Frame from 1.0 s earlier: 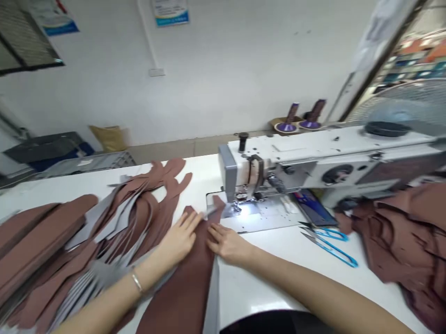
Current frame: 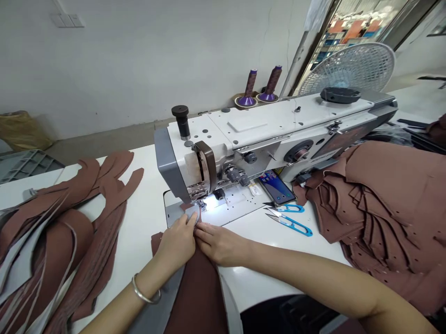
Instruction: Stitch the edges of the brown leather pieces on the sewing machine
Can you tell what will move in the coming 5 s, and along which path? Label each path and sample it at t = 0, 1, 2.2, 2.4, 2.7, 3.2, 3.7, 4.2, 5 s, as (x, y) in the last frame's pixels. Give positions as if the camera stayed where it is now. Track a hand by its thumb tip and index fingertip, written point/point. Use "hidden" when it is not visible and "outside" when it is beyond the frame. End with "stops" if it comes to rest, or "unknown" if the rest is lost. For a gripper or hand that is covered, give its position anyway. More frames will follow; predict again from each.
large brown leather panel with grey backing: (195, 292) (206, 285) (210, 279) (195, 262) (199, 305) (204, 295) (203, 285) (203, 285) (200, 279)
narrow grey-backed leather piece: (167, 288) (177, 283) (174, 316) outside (167, 316) (192, 227) (190, 221) (189, 219) (186, 218)
left hand: (187, 232)/(195, 213) (194, 225)/(201, 209) (199, 236)/(204, 219) (183, 253)/(194, 233) (200, 253)/(207, 242) (203, 244)/(208, 226) (199, 235)/(204, 216) stops
right hand: (200, 247)/(198, 242) (208, 238)/(207, 234) (216, 239)/(201, 232) (220, 244)/(205, 243) (213, 265)/(205, 253) (211, 258)/(204, 241) (211, 253)/(205, 240) (208, 250)/(205, 240) (208, 246)/(206, 239)

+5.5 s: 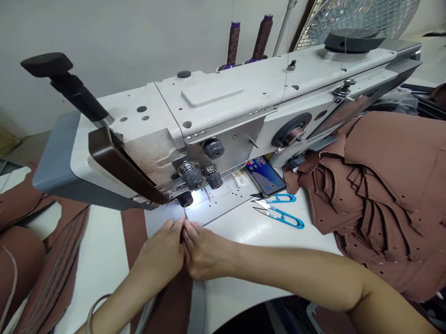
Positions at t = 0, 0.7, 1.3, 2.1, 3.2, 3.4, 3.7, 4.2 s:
large brown leather panel with grey backing: (173, 299) (172, 291) (173, 290) (140, 236) (133, 234) (132, 231) (131, 226) (135, 225)
narrow grey-backed leather piece: (159, 223) (158, 220) (160, 220) (165, 214) (177, 215) (179, 214) (181, 212) hidden
left hand: (173, 238)/(183, 220) (175, 231)/(185, 219) (169, 240)/(181, 225) (172, 223)/(182, 216) (176, 221)/(183, 222) (177, 221)/(184, 216) (176, 218)/(183, 214) (169, 215)/(176, 214)
right hand: (185, 252)/(185, 244) (186, 251)/(182, 240) (187, 254)/(183, 245) (184, 241)/(179, 228) (185, 249)/(180, 239) (186, 253)/(180, 244) (184, 248)/(177, 238) (180, 246)/(171, 229)

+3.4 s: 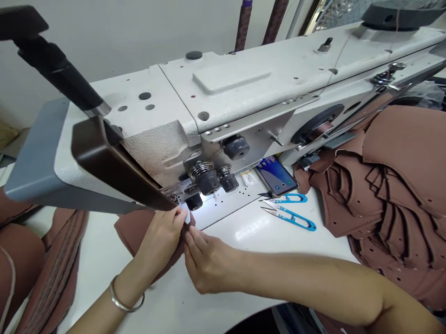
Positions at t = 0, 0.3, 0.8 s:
left hand: (181, 221)/(188, 216) (180, 218)/(187, 213) (173, 214)/(180, 213)
right hand: (192, 255)/(184, 246) (189, 250)/(182, 239) (185, 247)/(175, 229)

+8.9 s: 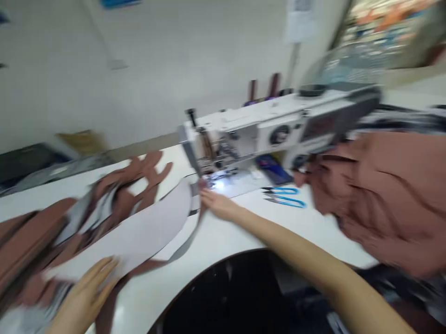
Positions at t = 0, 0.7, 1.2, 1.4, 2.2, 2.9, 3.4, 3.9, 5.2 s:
large brown leather panel with grey backing: (136, 237) (131, 242) (139, 243) (135, 245) (130, 257) (102, 261) (96, 273) (83, 266) (120, 254)
curved brown leather strip: (192, 232) (164, 249) (164, 249) (164, 249) (164, 249) (164, 249) (164, 249) (164, 249) (202, 242)
left hand: (111, 284)/(113, 269) (87, 290)/(106, 269) (115, 229)/(123, 219) (113, 229)/(117, 220) (105, 244)/(104, 241) (70, 302)/(87, 285) (62, 321)/(79, 301) (55, 322)/(68, 314) (123, 240)/(128, 231)
right hand: (204, 206)/(198, 201) (167, 223)/(166, 228) (129, 224)/(122, 222) (120, 226)/(119, 228) (129, 230)/(127, 234) (125, 242)/(123, 242) (118, 246)/(120, 246) (135, 248)/(128, 245) (194, 208)/(192, 208)

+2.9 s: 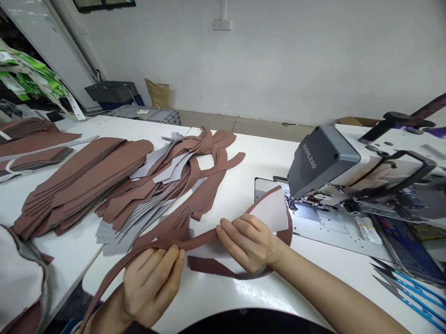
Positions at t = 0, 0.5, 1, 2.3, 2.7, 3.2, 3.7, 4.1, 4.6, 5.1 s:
large brown leather panel with grey backing: (199, 243) (194, 255) (186, 240) (187, 224) (193, 211) hidden hidden hidden (250, 216) (254, 232)
curved brown leather strip: (247, 274) (247, 274) (247, 274) (263, 265) (258, 250) hidden hidden hidden (261, 243) (263, 243)
left hand: (171, 273)/(182, 261) (160, 285)/(174, 274) (154, 281)/(168, 284) (194, 213)/(196, 204) (218, 214)/(230, 207) unknown
right hand: (226, 239)/(218, 233) (224, 244)/(218, 238) (252, 267)/(237, 251) (278, 229)/(271, 224) (276, 236)/(271, 222) unknown

